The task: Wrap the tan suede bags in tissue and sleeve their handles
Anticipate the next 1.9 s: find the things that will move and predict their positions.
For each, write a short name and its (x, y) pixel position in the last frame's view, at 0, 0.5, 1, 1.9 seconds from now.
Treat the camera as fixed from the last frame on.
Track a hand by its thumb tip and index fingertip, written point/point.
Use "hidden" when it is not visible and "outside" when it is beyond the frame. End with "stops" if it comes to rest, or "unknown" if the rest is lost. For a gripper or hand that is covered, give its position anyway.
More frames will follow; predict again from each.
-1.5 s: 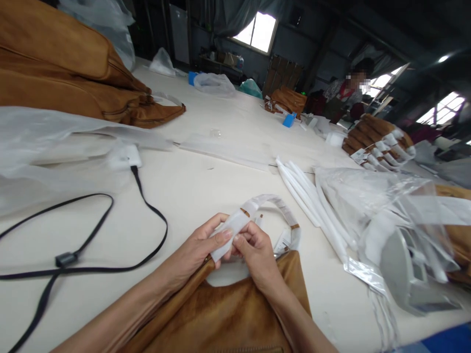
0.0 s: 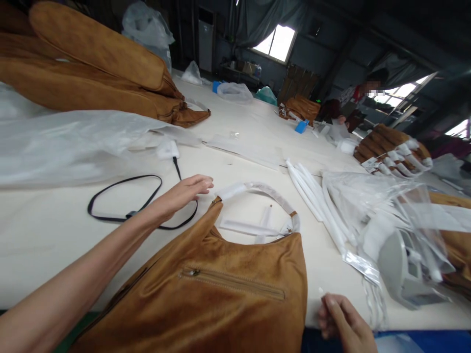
tan suede bag: (213, 304) (209, 320) (229, 292) (247, 242)
left hand: (215, 184)/(215, 187) (202, 237)/(201, 226) (205, 189)/(204, 193) (242, 280)/(239, 284)

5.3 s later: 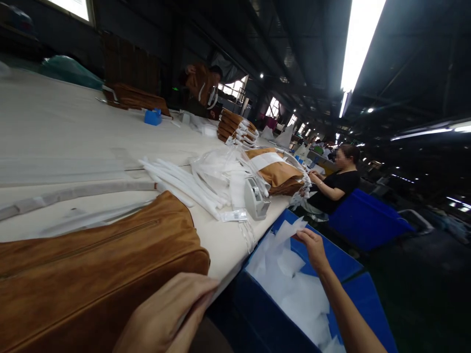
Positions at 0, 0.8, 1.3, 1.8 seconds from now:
long white tissue strip: (283, 238) (271, 264) (314, 268) (283, 254)
right hand: (297, 231)/(294, 234) (275, 264)/(267, 270) (338, 257)/(332, 254) (297, 248)/(293, 248)

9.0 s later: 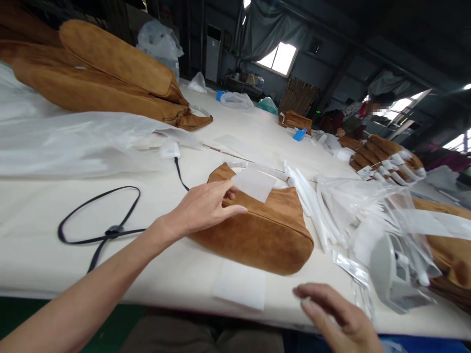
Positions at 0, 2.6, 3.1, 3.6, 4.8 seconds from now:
tan suede bag: (254, 226) (242, 219) (242, 219) (242, 219) (258, 203)
wide translucent tissue sheet: (247, 150) (235, 138) (246, 143) (245, 152) (238, 243)
left hand: (243, 211)/(236, 196) (238, 155)/(243, 150) (235, 136)/(233, 133) (260, 138)/(268, 139) (226, 216)/(233, 212)

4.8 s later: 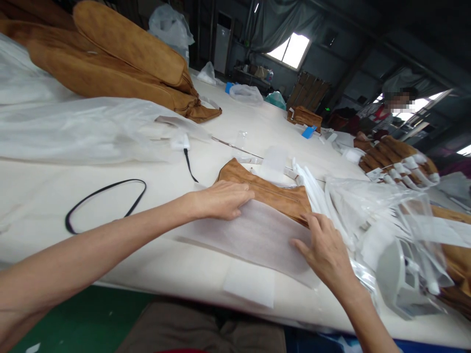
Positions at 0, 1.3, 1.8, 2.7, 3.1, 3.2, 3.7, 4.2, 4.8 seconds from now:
tan suede bag: (265, 199) (250, 212) (251, 209) (263, 203) (259, 201) (258, 202) (262, 212) (256, 207) (257, 204)
wide translucent tissue sheet: (250, 238) (249, 247) (256, 252) stops
white foam tube: hidden hidden (325, 204) (271, 239) (294, 256) (294, 256) (285, 262) (296, 251) (281, 245)
left hand: (236, 211)/(244, 207) (220, 219)/(252, 224) (221, 216)/(253, 221) (236, 227)/(258, 216) (230, 217)/(258, 219) (231, 219)/(255, 222) (230, 227)/(251, 226) (228, 220)/(251, 221) (226, 219)/(252, 221)
right hand: (299, 235)/(301, 222) (301, 250)/(292, 250) (318, 199)/(322, 203) (290, 258)/(286, 245) (299, 247)/(294, 221) (300, 246)/(286, 230) (287, 268)/(287, 241) (302, 258)/(300, 237) (301, 256)/(298, 253)

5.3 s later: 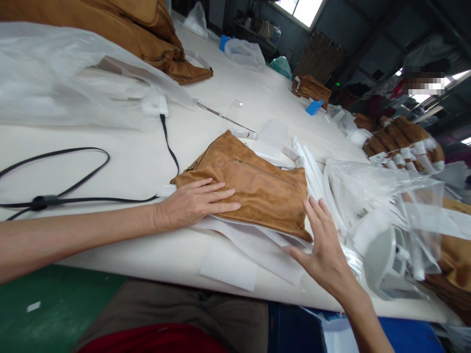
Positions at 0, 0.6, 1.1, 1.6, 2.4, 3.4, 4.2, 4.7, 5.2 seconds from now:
tan suede bag: (247, 184) (246, 191) (249, 192) (238, 194) (237, 190) (233, 192) (237, 191) (238, 188) (242, 195)
long white tissue strip: (229, 267) (229, 267) (229, 267) (229, 267) (273, 130) (258, 192) (258, 198) (255, 200) (258, 203)
left hand: (214, 204)/(237, 207) (211, 211)/(235, 213) (252, 203)/(263, 194) (239, 236)/(264, 223) (234, 235)/(260, 216) unknown
right hand: (289, 242)/(305, 206) (283, 246)/(266, 231) (284, 252)/(263, 240) (283, 229)/(274, 217) (274, 135)/(279, 138) (261, 213)/(251, 200) (273, 226)/(251, 209) (270, 250)/(259, 228) (256, 281)/(242, 262)

